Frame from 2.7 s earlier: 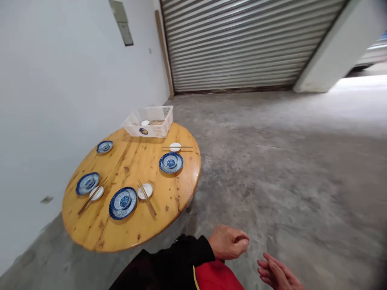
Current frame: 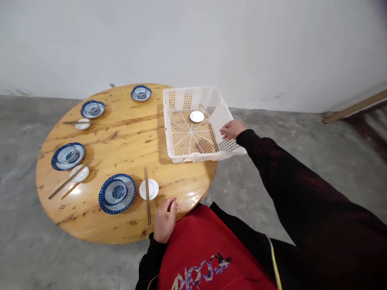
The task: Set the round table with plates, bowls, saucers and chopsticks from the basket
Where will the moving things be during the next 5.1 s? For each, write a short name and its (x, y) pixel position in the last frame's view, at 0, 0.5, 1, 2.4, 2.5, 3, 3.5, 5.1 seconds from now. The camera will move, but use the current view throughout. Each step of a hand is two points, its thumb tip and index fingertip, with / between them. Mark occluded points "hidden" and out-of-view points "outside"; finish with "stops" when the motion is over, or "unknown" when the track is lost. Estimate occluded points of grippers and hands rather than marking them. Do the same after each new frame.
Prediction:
pair of wooden chopsticks: hidden (211, 130) (211, 130) (209, 132) (209, 133) hidden hidden (260, 116)
left hand: (175, 203)/(178, 200) (172, 193)/(174, 191) (177, 190)/(178, 188) (177, 189)/(178, 187) (177, 189)/(179, 187) (178, 189)/(179, 187) (178, 189)/(180, 187) (192, 116)/(190, 121)
right hand: (221, 133)/(221, 136) (208, 139)/(213, 140) stops

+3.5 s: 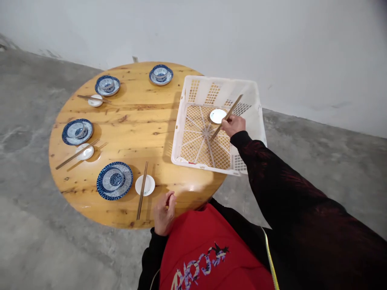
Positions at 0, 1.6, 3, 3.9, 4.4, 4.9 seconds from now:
small white saucer: (218, 116) (218, 116) (156, 189) (35, 270) outside outside
pair of wooden chopsticks: hidden (306, 141) hidden (64, 243) (7, 236) outside
left hand: (172, 197)/(175, 194) (211, 115)/(208, 121) (141, 192)/(142, 199) (20, 286)/(38, 280) outside outside

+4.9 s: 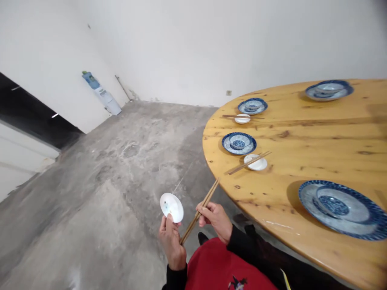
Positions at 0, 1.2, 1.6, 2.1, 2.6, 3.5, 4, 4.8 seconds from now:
small white saucer: (172, 207) (147, 136) (159, 112) (178, 98) (204, 88) (259, 65) (292, 64) (310, 82)
pair of wooden chopsticks: (200, 211) (169, 126) (170, 112) (188, 94) (210, 85) (254, 73) (279, 72) (294, 69)
left hand: (169, 212)/(173, 216) (145, 137)/(145, 140) (156, 113)/(157, 116) (175, 98)/(176, 102) unknown
right hand: (196, 206)/(197, 211) (163, 126)/(164, 131) (166, 111)/(167, 114) (184, 92)/(184, 97) (207, 83)/(206, 87) (254, 70)/(251, 75) (280, 66)/(275, 73) (304, 62)/(295, 69)

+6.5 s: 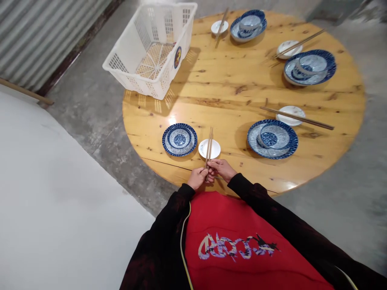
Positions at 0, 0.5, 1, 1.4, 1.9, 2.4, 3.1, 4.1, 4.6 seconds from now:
left hand: (212, 167)/(210, 174) (213, 167)/(212, 174) (214, 165)/(211, 172) (216, 165)/(212, 170) (212, 164)/(210, 170) (203, 160)/(202, 167) (205, 160)/(203, 166) (174, 149)/(176, 155) (174, 149)/(175, 154)
right hand: (204, 163)/(208, 168) (206, 162)/(209, 167) (205, 160)/(207, 165) (211, 153)/(211, 160) (210, 156)/(211, 159) (211, 156)/(211, 159) (211, 152)/(211, 154) (218, 156)/(215, 157) (218, 156)/(216, 157)

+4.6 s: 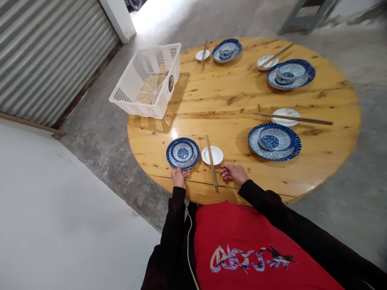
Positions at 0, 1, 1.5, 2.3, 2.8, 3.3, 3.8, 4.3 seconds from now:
right hand: (224, 166)/(222, 168) (222, 166)/(222, 168) (222, 166)/(222, 167) (225, 167)/(222, 169) (220, 165)/(220, 167) (217, 163)/(217, 166) (216, 165)/(216, 167) (215, 166)/(214, 168)

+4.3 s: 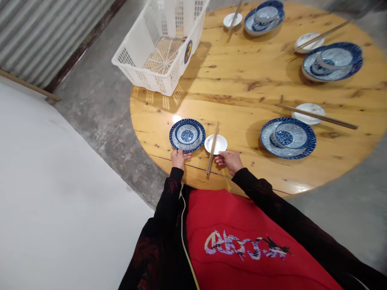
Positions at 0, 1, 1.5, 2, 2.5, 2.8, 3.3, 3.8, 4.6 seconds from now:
left hand: (182, 146)/(182, 150) (181, 145)/(182, 148) (182, 145)/(181, 150) (181, 146)/(180, 150) (180, 145)/(182, 151) (181, 155)/(184, 160) (209, 179)/(200, 167) (208, 175)/(202, 166) (201, 170)/(198, 167)

